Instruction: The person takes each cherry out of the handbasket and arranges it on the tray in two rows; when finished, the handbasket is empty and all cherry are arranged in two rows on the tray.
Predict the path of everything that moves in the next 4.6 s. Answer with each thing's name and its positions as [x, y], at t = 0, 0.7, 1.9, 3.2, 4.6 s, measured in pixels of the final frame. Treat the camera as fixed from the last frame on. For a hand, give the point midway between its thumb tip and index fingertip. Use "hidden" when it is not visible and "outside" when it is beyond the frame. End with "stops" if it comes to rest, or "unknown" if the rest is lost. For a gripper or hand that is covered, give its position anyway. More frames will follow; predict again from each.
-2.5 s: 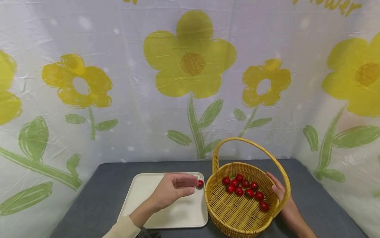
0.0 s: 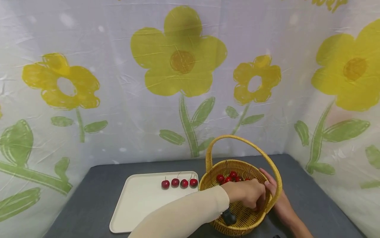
red cherry: hidden [249, 203] [169, 198] [156, 185] hidden
left hand: [252, 207] [245, 202] [166, 195] [153, 183] [182, 179]

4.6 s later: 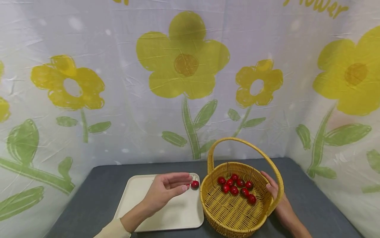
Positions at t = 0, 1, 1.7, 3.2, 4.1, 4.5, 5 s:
red cherry: [251, 199] [251, 199] [252, 199] [237, 210] [216, 201] [191, 195] [162, 195]
left hand: [184, 180] [235, 191] [250, 196] [235, 209] [211, 199] [187, 193] [160, 194]

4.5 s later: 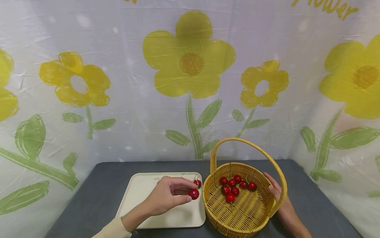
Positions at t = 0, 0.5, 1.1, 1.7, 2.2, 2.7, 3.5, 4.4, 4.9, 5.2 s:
red cherry: [194, 194] [165, 193] [149, 186] [152, 185] stops
left hand: [190, 192] [163, 192] [148, 184] [149, 184] [151, 183] [148, 179] [193, 182] [232, 184] [233, 194] [229, 198]

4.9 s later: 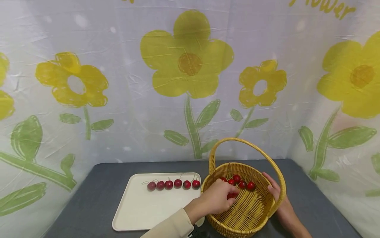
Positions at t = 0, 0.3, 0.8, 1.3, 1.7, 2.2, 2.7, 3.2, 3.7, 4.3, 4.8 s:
red cherry: [231, 198] [232, 197] [234, 199] [236, 204] [240, 199] [225, 199] [189, 197] [153, 195] [137, 187] [138, 185] [142, 186]
left hand: [232, 195] [228, 198] [228, 202] [233, 204] [238, 199] [222, 196] [187, 194] [152, 193] [136, 186] [137, 185] [140, 185]

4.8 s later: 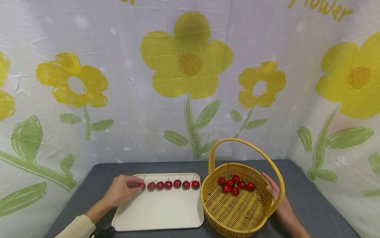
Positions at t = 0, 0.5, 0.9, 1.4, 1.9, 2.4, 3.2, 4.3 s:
red cherry: [235, 191] [235, 191] [235, 191] [235, 191] [235, 191] [235, 191] hidden [244, 197]
left hand: [140, 185] [140, 184] [152, 178] [188, 184] [218, 185] [231, 183] [233, 188] [240, 195]

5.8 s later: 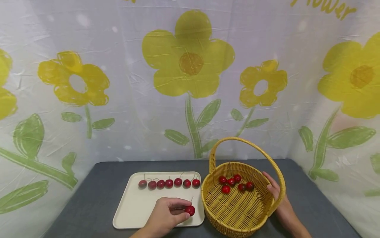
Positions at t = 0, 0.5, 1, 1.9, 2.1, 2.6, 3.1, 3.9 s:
red cherry: [190, 210] [195, 212] [197, 213] [198, 215] [198, 215] [198, 215] [198, 215] hidden
left hand: [187, 208] [193, 212] [194, 211] [213, 189] [221, 185] [237, 179] [240, 180] [236, 190]

